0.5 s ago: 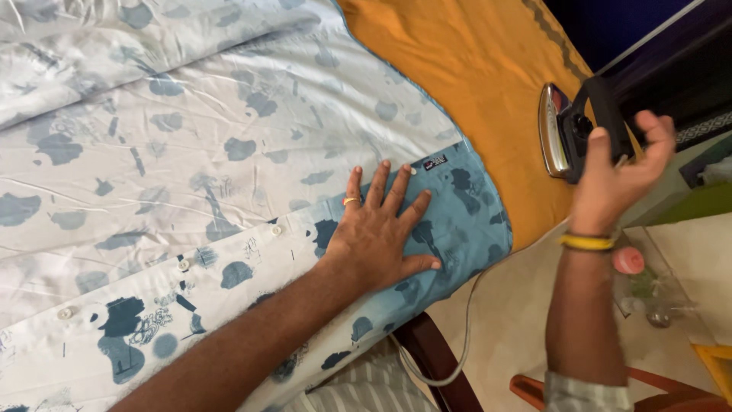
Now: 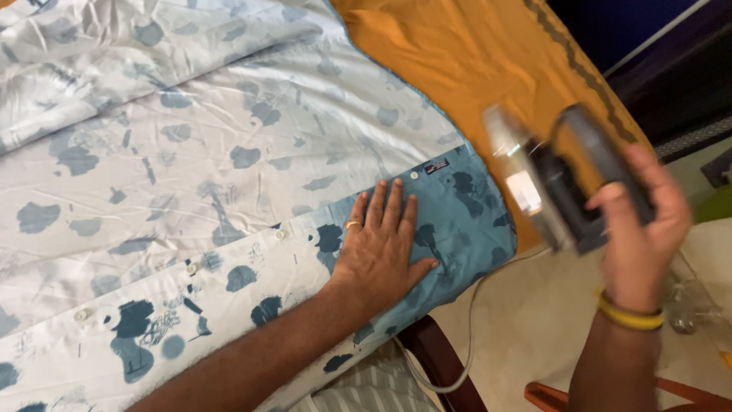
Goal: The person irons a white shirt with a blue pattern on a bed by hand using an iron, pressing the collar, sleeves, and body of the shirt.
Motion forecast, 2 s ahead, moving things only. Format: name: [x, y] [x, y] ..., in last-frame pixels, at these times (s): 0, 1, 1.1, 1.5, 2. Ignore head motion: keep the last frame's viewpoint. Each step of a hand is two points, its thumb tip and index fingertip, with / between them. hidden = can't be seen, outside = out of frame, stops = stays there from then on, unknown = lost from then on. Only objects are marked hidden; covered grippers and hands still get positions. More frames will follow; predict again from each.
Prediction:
black and silver clothes iron: [564, 183] [450, 151] [434, 140] [397, 120] [341, 143]
left hand: [432, 264]/[409, 200] [421, 269]/[398, 201] [412, 273]/[391, 203] [276, 240]/[247, 176] [71, 206]/[25, 153]
right hand: [607, 193]/[630, 161] [471, 163]/[481, 126] [462, 151]/[472, 109] [424, 115]/[420, 83] [372, 137]/[356, 104]

